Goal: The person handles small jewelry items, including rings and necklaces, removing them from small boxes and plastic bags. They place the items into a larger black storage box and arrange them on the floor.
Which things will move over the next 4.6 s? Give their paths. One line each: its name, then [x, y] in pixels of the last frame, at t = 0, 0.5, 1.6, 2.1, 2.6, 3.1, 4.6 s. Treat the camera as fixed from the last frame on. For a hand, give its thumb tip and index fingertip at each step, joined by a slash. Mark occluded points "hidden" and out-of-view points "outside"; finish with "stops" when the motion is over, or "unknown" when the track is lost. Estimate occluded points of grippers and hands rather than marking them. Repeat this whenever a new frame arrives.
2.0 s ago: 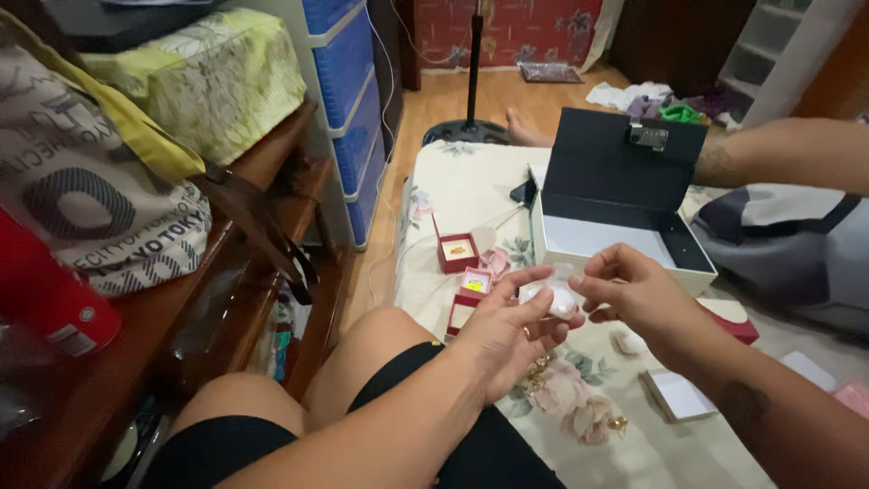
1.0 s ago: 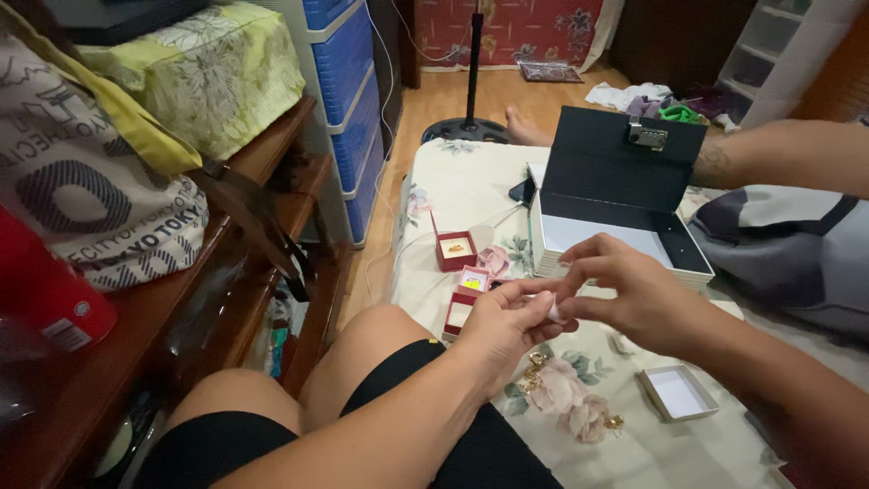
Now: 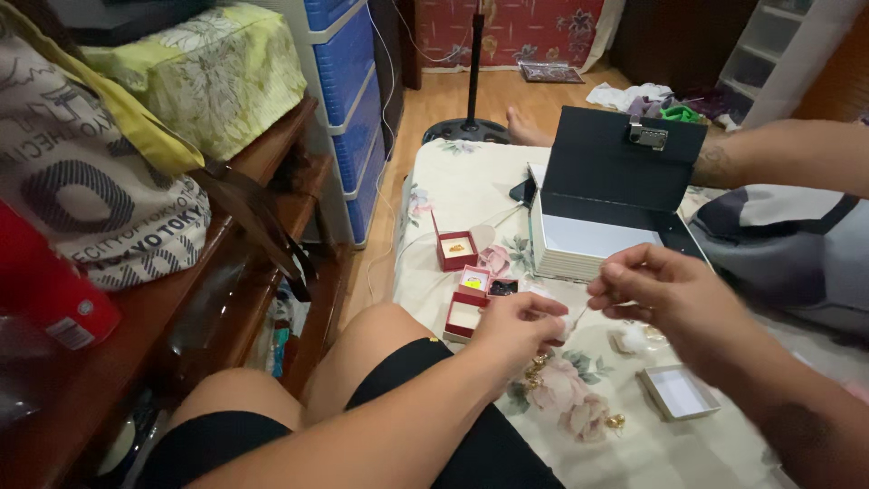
small clear plastic case with white cotton: [561, 327] [591, 350] hidden [590, 342] stops
thin gold necklace with pendant: [580, 314] [637, 304] [660, 260] [636, 229] [651, 215] [625, 219] [614, 238]
left hand: [561, 325]/[564, 313] [593, 362]/[595, 339] [648, 276]/[637, 283] [621, 237]/[614, 248] [588, 216]/[594, 224] [536, 190]/[548, 198] [579, 168]/[591, 181]
right hand: [616, 265]/[606, 276] [680, 238]/[669, 250] [703, 188]/[686, 199] [706, 187]/[687, 203] [698, 201]/[679, 202] [697, 227]/[680, 224] [640, 270]/[632, 278]

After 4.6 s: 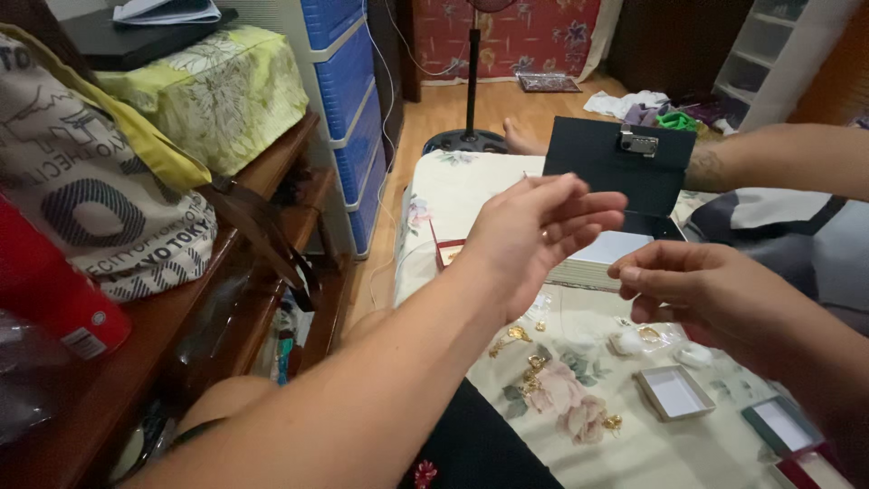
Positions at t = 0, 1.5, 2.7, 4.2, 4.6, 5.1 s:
thin gold necklace with pendant: [600, 244] [630, 216] [648, 214] [657, 246] stops
left hand: [563, 179]/[575, 191] [619, 201]/[625, 223] [597, 288]/[603, 293] [562, 339]/[567, 338] [550, 358]/[555, 357] [557, 346]/[551, 320]
right hand: [627, 275]/[621, 282] [665, 181]/[659, 190] [736, 122]/[744, 149] [724, 163]/[713, 168] [708, 172]/[694, 187] [708, 164]/[696, 175]

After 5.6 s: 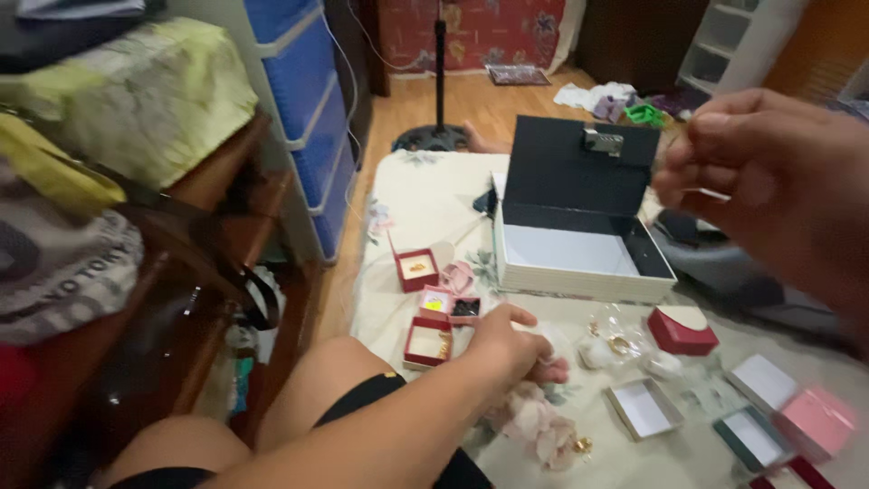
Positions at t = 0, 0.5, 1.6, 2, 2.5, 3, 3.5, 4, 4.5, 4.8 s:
small clear plastic case with white cotton: [546, 342] [524, 303] [530, 303] [529, 307] [525, 320] [533, 322] [537, 324] [535, 328] [527, 324] [532, 329]
thin gold necklace with pendant: [603, 241] [569, 232] [627, 239] [625, 232] [581, 228] [561, 231] [569, 234] [570, 232] [558, 230] [558, 243]
left hand: [547, 352]/[536, 322] [511, 321]/[526, 295] [526, 301]/[537, 296] [523, 299]/[539, 294] [503, 294]/[537, 311] [509, 295]/[539, 314] [513, 295]/[543, 315] [511, 297]/[545, 319] [506, 292]/[533, 313] [506, 300]/[526, 315]
right hand: [707, 124]/[701, 128] [648, 84]/[638, 87] [699, 76]/[695, 74] [696, 65]/[692, 62] [654, 61]/[647, 60] [627, 90]/[618, 90] [635, 94]/[626, 98] [646, 74]/[631, 74] [639, 65]/[626, 64] [625, 94]/[615, 93]

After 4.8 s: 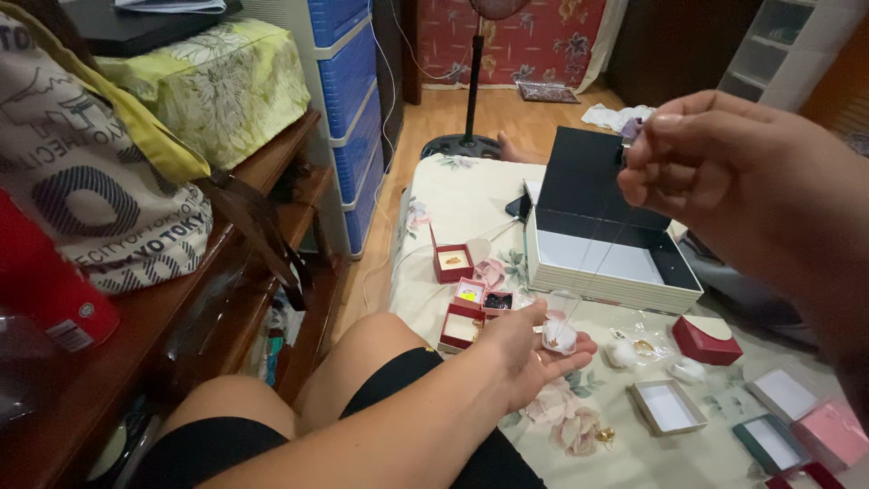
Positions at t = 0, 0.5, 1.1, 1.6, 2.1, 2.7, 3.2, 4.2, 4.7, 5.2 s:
thin gold necklace with pendant: [597, 247] [604, 258] [600, 266] [595, 263] [591, 264] [594, 267] [597, 262] [587, 261] stops
left hand: [534, 304]/[551, 321] [538, 309]/[564, 327] [537, 310]/[558, 327] [531, 311]/[552, 329] [533, 309]/[556, 327] [529, 310]/[554, 326] [537, 304]/[561, 318] [559, 323]/[571, 323] [549, 322]/[561, 325] [539, 311]/[555, 322]
right hand: [669, 118]/[658, 117] [674, 135]/[666, 136] [665, 154]/[667, 158] [658, 152]/[648, 157] [649, 152]/[637, 161] [651, 161]/[641, 177] [647, 164]/[636, 174] [635, 161]/[627, 171] [638, 171]/[629, 177] [637, 181]/[627, 189]

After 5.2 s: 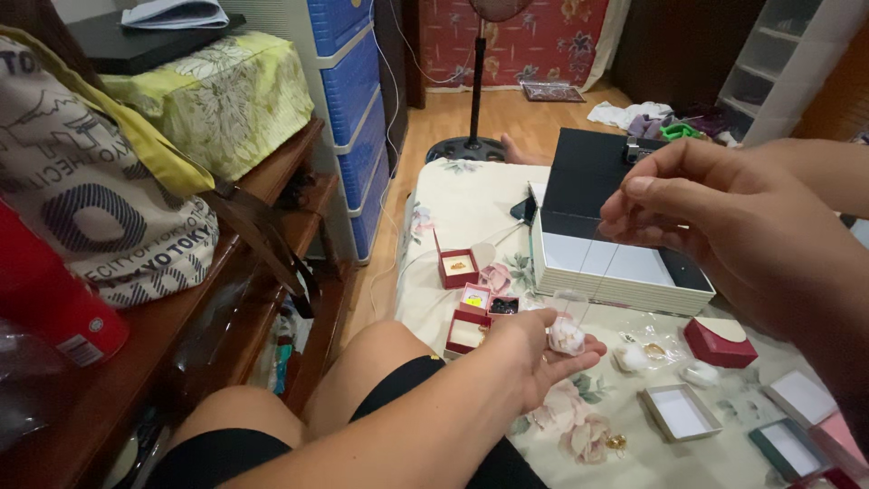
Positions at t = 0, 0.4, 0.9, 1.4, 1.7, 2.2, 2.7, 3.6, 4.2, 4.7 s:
small clear plastic case with white cotton: [566, 331] [566, 322] [570, 327] [567, 326] [566, 327] [568, 325] [571, 321] [569, 319] [544, 350] [540, 358]
thin gold necklace with pendant: [593, 268] [592, 265] [594, 264] [593, 275] [591, 278] [592, 282] [585, 294] [572, 320] hidden hidden
left hand: [546, 312]/[563, 323] [545, 304]/[568, 320] [564, 316]/[579, 323] [553, 312]/[571, 319] [556, 312]/[573, 325] [553, 303]/[584, 314] [547, 299]/[579, 311] [545, 298]/[574, 309] [541, 342]/[546, 333] [540, 345]/[542, 338]
right hand: [642, 180]/[632, 189] [638, 182]/[630, 190] [642, 176]/[633, 188] [629, 204]/[624, 213] [628, 223]/[622, 230] [615, 233]/[618, 241] [604, 255]/[603, 259] [591, 297]/[589, 268] [554, 347]/[561, 346] [551, 358]/[545, 385]

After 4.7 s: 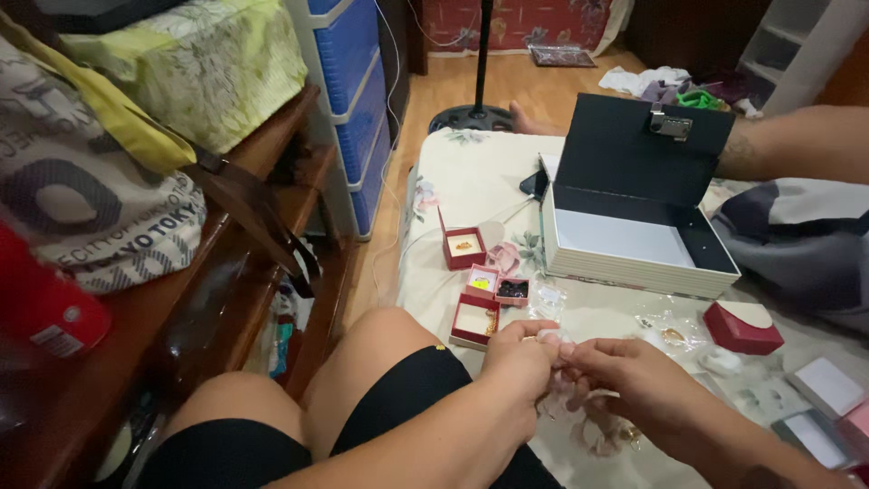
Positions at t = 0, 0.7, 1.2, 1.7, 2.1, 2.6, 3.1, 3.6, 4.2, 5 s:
small clear plastic case with white cotton: [554, 349] [611, 323] hidden hidden hidden hidden hidden hidden hidden hidden
small clear plastic bag with white label: [549, 296] [549, 296] [549, 296] [561, 322] [570, 327] [584, 335] [612, 329] [603, 305] [603, 278] [622, 288]
left hand: [554, 335]/[555, 328] [567, 330]/[563, 320] [550, 326]/[555, 313] [560, 312]/[557, 326] [566, 306]/[567, 322] [573, 335]/[573, 343] [595, 318]/[586, 339] [586, 300]/[576, 311] [555, 262]/[575, 263] [590, 260]/[608, 232]
right hand: [566, 350]/[560, 377] [599, 332]/[610, 312] [582, 299]/[591, 287] [571, 323]/[582, 325] [574, 328]/[579, 335] [571, 344]/[595, 346] [611, 326]/[627, 328] [605, 319]/[591, 315] [640, 298]/[618, 295] [630, 318]/[618, 305]

